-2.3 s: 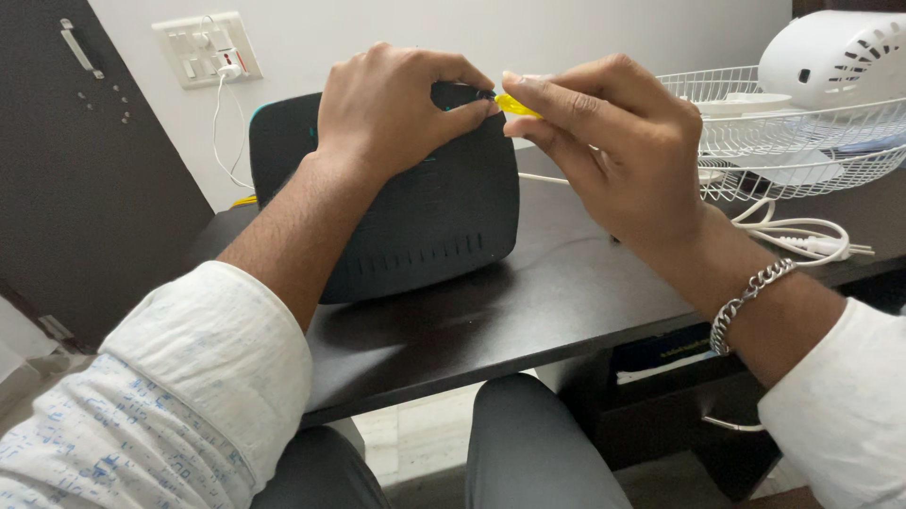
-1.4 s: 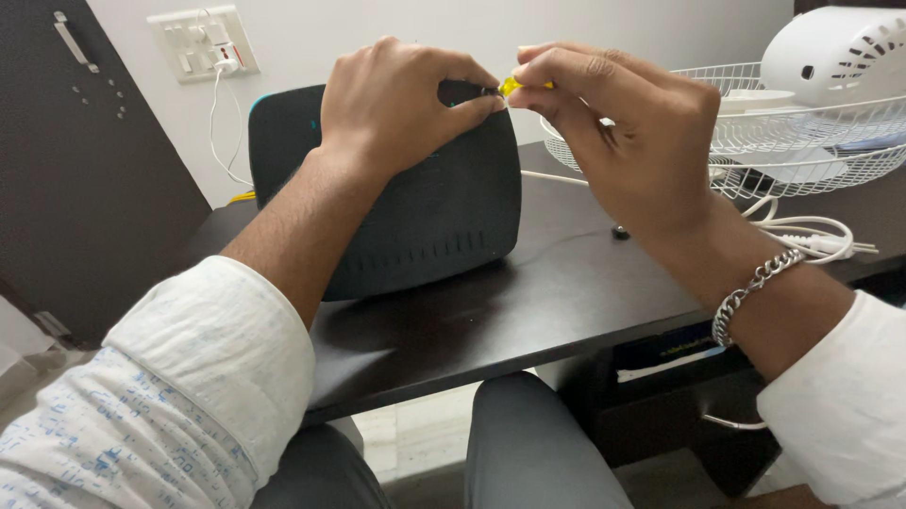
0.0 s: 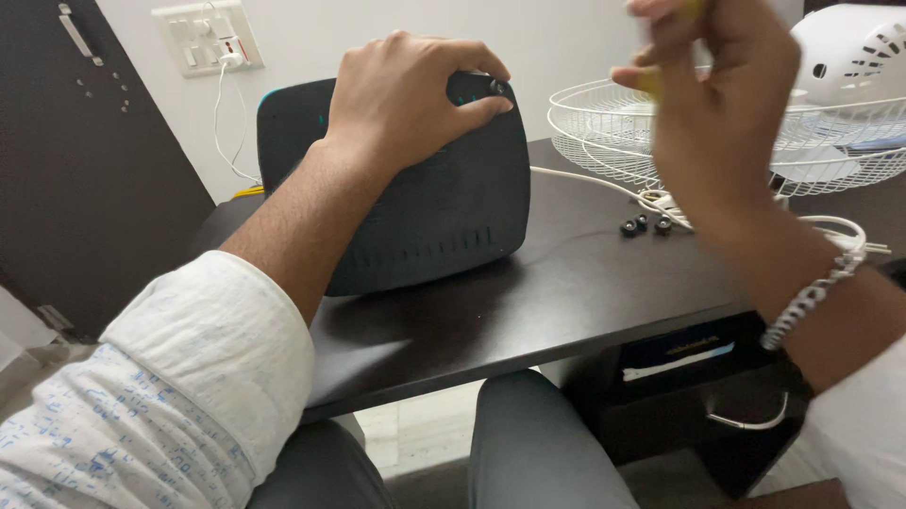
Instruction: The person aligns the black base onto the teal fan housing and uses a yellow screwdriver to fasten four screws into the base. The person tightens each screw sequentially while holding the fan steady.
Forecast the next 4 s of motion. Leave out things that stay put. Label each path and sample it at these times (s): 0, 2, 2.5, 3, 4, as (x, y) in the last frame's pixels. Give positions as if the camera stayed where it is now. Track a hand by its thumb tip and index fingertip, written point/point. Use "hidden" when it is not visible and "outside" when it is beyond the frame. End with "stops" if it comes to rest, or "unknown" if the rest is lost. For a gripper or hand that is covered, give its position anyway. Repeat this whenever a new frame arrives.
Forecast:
yellow screwdriver: (665, 57) (555, 181) (436, 89) (338, 115) (329, 107)
black rubber foot with screw: hidden (518, 211) (380, 111) (289, 134) (285, 132)
right hand: (657, 15)/(641, 27) (509, 223)/(527, 205) (379, 123)/(389, 115) (289, 137)/(301, 135) (288, 131)/(311, 130)

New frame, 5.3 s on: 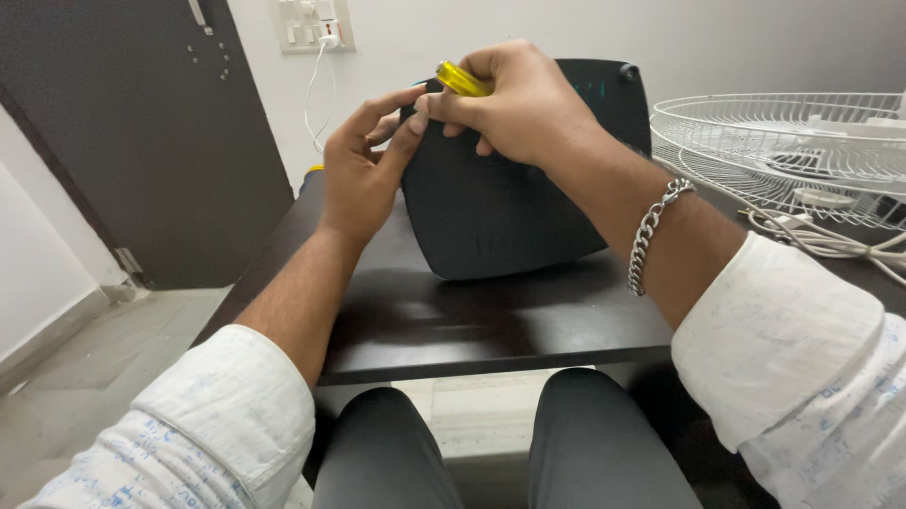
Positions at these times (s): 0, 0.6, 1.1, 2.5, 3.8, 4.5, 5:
yellow screwdriver: (464, 82) (515, 80) (484, 127) (485, 132) (471, 121) (459, 105) (437, 113)
right hand: (425, 101)/(446, 103) (467, 74)/(477, 92) (431, 123)/(457, 113) (430, 125)/(461, 114) (419, 124)/(438, 107) (401, 134)/(432, 55) (418, 138)/(388, 114)

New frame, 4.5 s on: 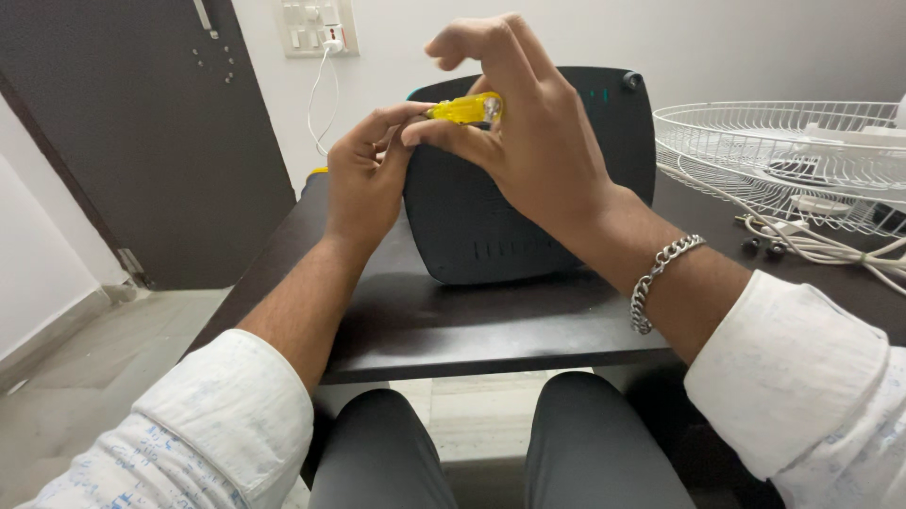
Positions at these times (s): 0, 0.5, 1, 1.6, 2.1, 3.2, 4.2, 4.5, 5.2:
yellow screwdriver: (460, 110) (438, 118) (415, 126) (415, 123) hidden (429, 109) (429, 118) stops
left hand: (415, 127)/(427, 110) (408, 128)/(416, 112) (413, 128)/(416, 103) (414, 128)/(410, 100) (412, 128)/(409, 95) (420, 129)/(415, 105) (421, 130)/(402, 103) (420, 129)/(412, 97) (413, 128)/(412, 114)
right hand: (403, 138)/(434, 60) (420, 143)/(391, 119) (421, 144)/(392, 111) (423, 136)/(390, 93) (418, 152)/(405, 127) (421, 128)/(404, 70) (420, 122)/(397, 76) (406, 142)/(385, 72) (407, 150)/(387, 92)

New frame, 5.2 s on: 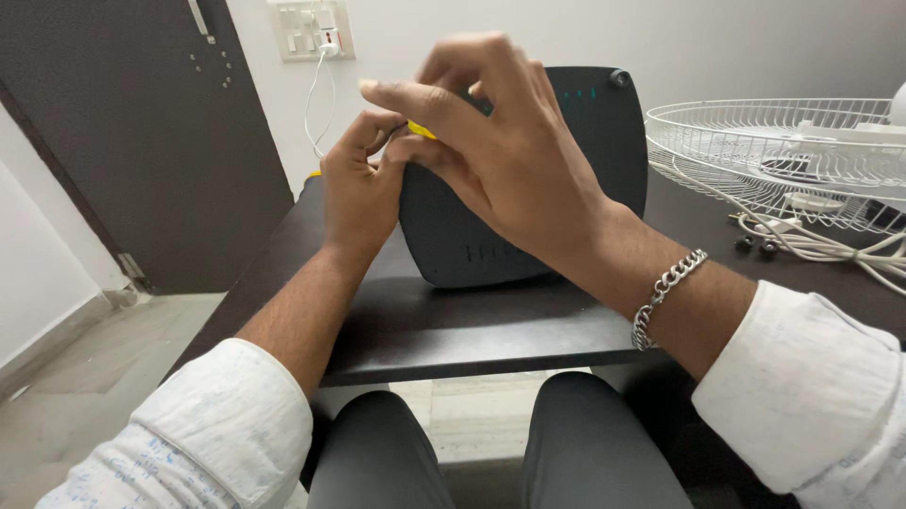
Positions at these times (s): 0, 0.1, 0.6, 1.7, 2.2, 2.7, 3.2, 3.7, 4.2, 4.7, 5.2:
yellow screwdriver: (422, 130) (416, 138) hidden (470, 99) (469, 109) (462, 106) (457, 110) (456, 113) (468, 105) (470, 124) (512, 75)
black rubber foot with screw: hidden hidden hidden (407, 119) (408, 115) (413, 122) (417, 118) (415, 120) (424, 116) (419, 134) (414, 116)
left hand: (408, 132)/(408, 117) (408, 133)/(408, 119) (402, 130)/(403, 110) (419, 132)/(408, 97) (427, 128)/(404, 107) (422, 133)/(423, 109) (417, 127)/(412, 119) (403, 126)/(408, 116) (423, 122)/(427, 121) (413, 148)/(414, 135) (409, 126)/(413, 115)
right hand: (401, 156)/(379, 98) (397, 156)/(375, 92) (394, 153)/(374, 106) (457, 112)/(445, 68) (428, 117)/(447, 134) (422, 126)/(437, 123) (417, 132)/(432, 119) (409, 136)/(433, 129) (421, 127)/(425, 117) (427, 147)/(424, 130) (471, 82)/(481, 45)

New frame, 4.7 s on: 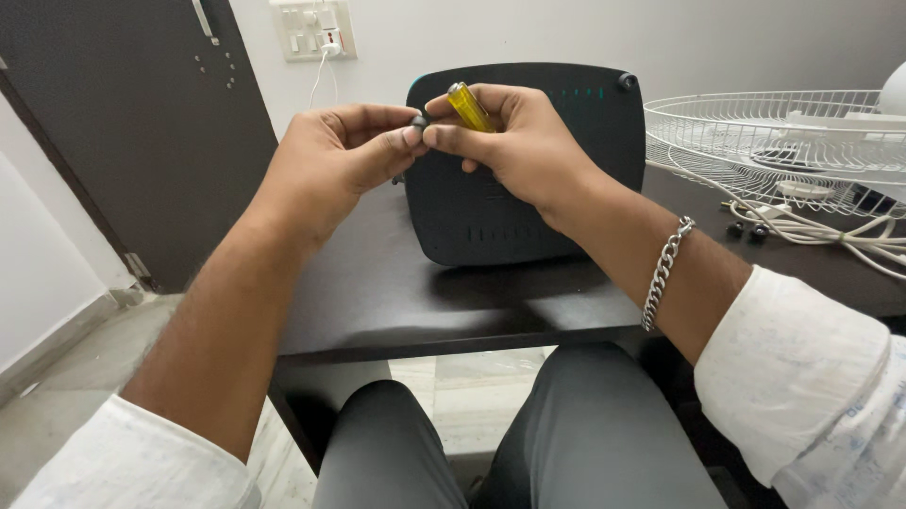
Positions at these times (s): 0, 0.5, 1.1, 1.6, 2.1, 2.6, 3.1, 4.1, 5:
yellow screwdriver: (471, 110) (514, 59) (480, 81) (467, 97) (467, 94) (467, 96) (469, 95) (471, 97) (543, 65)
black rubber foot with screw: (419, 122) (413, 104) (398, 97) (405, 109) (410, 108) (413, 106) stops
left hand: (413, 137)/(414, 123) (408, 114)/(413, 103) (398, 106)/(405, 97) (405, 120)/(406, 114) (409, 122)/(409, 116) (412, 118)/(410, 112) (408, 112)/(399, 88) (417, 105)/(411, 84) (427, 108)/(415, 85)
right hand: (428, 135)/(424, 118) (473, 66)/(482, 28) (439, 118)/(453, 55) (430, 123)/(445, 69) (429, 118)/(446, 69) (429, 116)/(444, 68) (431, 115)/(444, 67) (434, 114)/(446, 65) (522, 13)/(519, 45)

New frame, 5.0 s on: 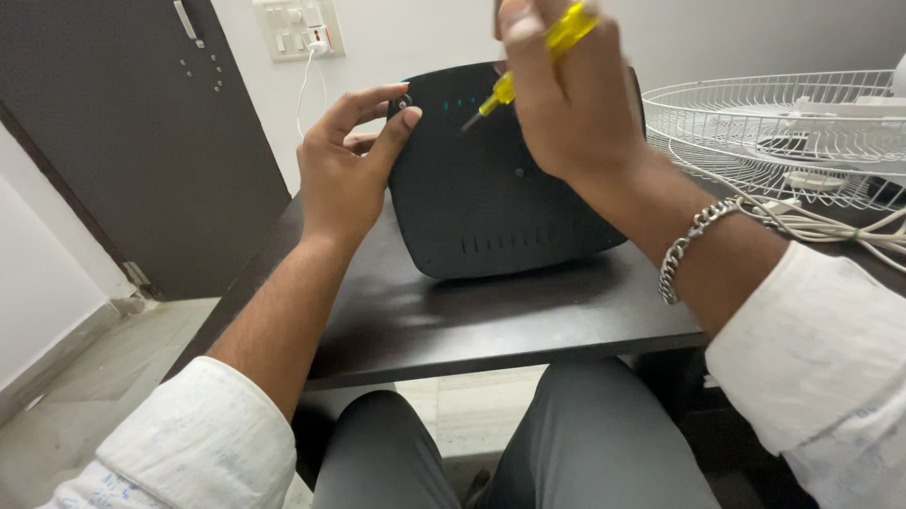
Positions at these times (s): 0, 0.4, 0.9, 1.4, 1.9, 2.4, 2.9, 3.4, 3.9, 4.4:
yellow screwdriver: (531, 66) (468, 139) (464, 128) (461, 134) (456, 131) (455, 125) (440, 116) (387, 134) (396, 123) (405, 111)
left hand: (417, 112)/(404, 89) (409, 119)/(399, 93) (411, 118)/(402, 94) (411, 120)/(405, 94) (411, 120)/(402, 98) (411, 122)/(403, 98) (402, 114)/(408, 99) (388, 124)/(397, 106) (402, 116)/(398, 99) (402, 115)/(398, 94)
right hand: (507, 15)/(506, 47) (422, 132)/(452, 116) (410, 117)/(447, 108) (407, 118)/(449, 110) (405, 120)/(451, 114) (406, 115)/(449, 111) (392, 120)/(437, 97) (381, 179)/(367, 121) (400, 143)/(370, 134) (390, 157)/(372, 143)

